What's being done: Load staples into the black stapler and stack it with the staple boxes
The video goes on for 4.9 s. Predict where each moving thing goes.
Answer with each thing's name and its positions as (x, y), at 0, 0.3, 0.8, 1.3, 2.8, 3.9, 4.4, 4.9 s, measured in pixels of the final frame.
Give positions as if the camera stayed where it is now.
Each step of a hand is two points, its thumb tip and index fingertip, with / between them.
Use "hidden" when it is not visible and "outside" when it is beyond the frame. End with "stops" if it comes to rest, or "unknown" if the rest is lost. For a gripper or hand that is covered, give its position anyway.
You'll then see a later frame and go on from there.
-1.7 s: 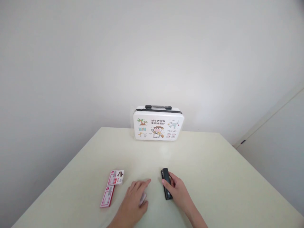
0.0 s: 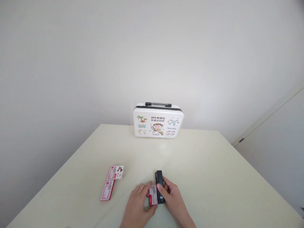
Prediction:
pink-bordered staple box: (107, 190) (107, 190) (107, 190) (133, 201) (153, 195) hidden hidden hidden
pink-bordered staple box: (112, 172) (112, 172) (112, 172) (112, 172) (123, 200) (154, 195) (153, 196) (150, 194)
small white box with stapler picture: (119, 172) (119, 172) (119, 172) (119, 172) (119, 172) (119, 172) (141, 173) (149, 176)
left hand: (152, 204)/(153, 183) (151, 204)/(154, 183) (112, 190)/(106, 181) (130, 212)/(135, 192) (116, 211)/(123, 190) (148, 201)/(149, 178) (140, 171)/(139, 176) (149, 186)/(152, 183)
right hand: (159, 185)/(158, 177) (159, 184)/(158, 177) (159, 185)/(159, 177) (159, 185)/(159, 177) (160, 185)/(159, 179) (163, 186)/(162, 179) (160, 212)/(161, 183) (159, 208)/(156, 181)

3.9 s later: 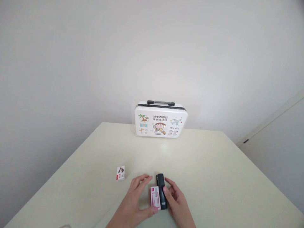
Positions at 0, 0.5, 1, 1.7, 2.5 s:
black stapler: (161, 191) (161, 191) (159, 190) (200, 183) (204, 182)
pink-bordered staple box: (155, 198) (154, 198) (151, 196) (194, 187) (200, 187)
small white box with stapler picture: (121, 173) (142, 174) (151, 177) (189, 171) (192, 171)
left hand: (149, 204)/(151, 180) (141, 172)/(140, 177) (150, 188)/(153, 185) (190, 176)/(189, 179) (136, 194)/(137, 177)
right hand: (165, 189)/(164, 180) (161, 215)/(162, 185) (160, 211)/(157, 183) (201, 200)/(196, 188) (174, 209)/(172, 194)

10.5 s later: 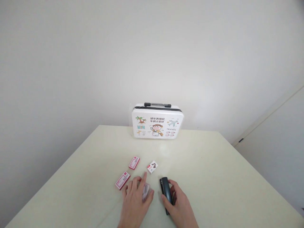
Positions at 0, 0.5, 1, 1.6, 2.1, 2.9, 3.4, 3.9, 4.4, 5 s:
black stapler: (166, 194) (150, 190) (161, 185) (162, 185) (162, 185) (162, 185) (162, 184) (151, 184) (157, 181) (166, 179)
staple box with red corner label: (146, 192) (150, 211) (151, 204) (155, 202) (145, 204) (156, 202) (154, 200) (153, 200) (137, 195) (133, 180)
left hand: (147, 191)/(146, 178) (148, 217)/(153, 195) (142, 211)/(147, 199) (142, 211)/(146, 199) (143, 211)/(147, 194) (137, 202)/(136, 206) (147, 202)/(147, 190) (146, 202)/(149, 192) (138, 199)/(136, 191) (136, 176)/(136, 161)
right hand: (165, 195)/(168, 183) (147, 194)/(147, 186) (186, 183)/(179, 185) (163, 197)/(166, 203) (144, 190)/(143, 189) (165, 201)/(166, 206) (176, 188)/(176, 180) (154, 190)/(154, 185) (161, 186)/(160, 182) (165, 178)/(168, 180)

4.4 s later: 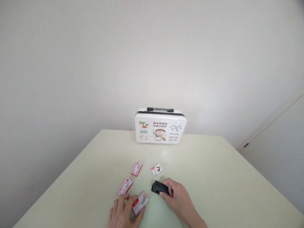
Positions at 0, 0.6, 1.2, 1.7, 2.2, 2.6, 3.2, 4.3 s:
black stapler: (161, 188) (170, 186) (158, 169) (149, 198) (142, 199) (123, 196) stops
staple box with red corner label: (140, 203) (136, 186) (146, 188) (135, 190) (125, 192) (116, 194) (111, 202) (111, 202)
pink-bordered staple box: (137, 168) (137, 168) (141, 174) (136, 182) (130, 183) (115, 182) (111, 182) (111, 182)
small white box with stapler picture: (157, 169) (157, 169) (149, 173) (144, 183) (137, 185) (121, 182) (118, 182) (118, 182)
left hand: (141, 207)/(139, 198) (139, 182)/(139, 167) (147, 184)/(144, 171) (142, 193)/(141, 179) (134, 197)/(136, 184) (117, 193)/(117, 179) (154, 196)/(154, 179) (155, 198)/(156, 181)
right hand: (165, 194)/(164, 190) (169, 185)/(172, 187) (156, 171)/(156, 164) (148, 194)/(147, 185) (141, 197)/(141, 187) (123, 195)/(125, 182) (172, 201)/(170, 184) (170, 202)/(168, 184)

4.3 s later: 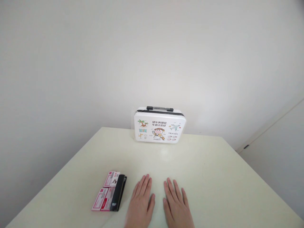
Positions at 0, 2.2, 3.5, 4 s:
black stapler: (118, 192) (146, 185) (162, 181) (162, 181)
staple box with red corner label: (108, 199) (108, 199) (141, 209) (160, 200)
left hand: (152, 196)/(153, 179) (142, 212)/(145, 198) (135, 221)/(140, 207) (147, 208)/(151, 192)
right hand: (166, 200)/(165, 183) (150, 190)/(143, 181) (158, 204)/(156, 210) (168, 196)/(171, 198)

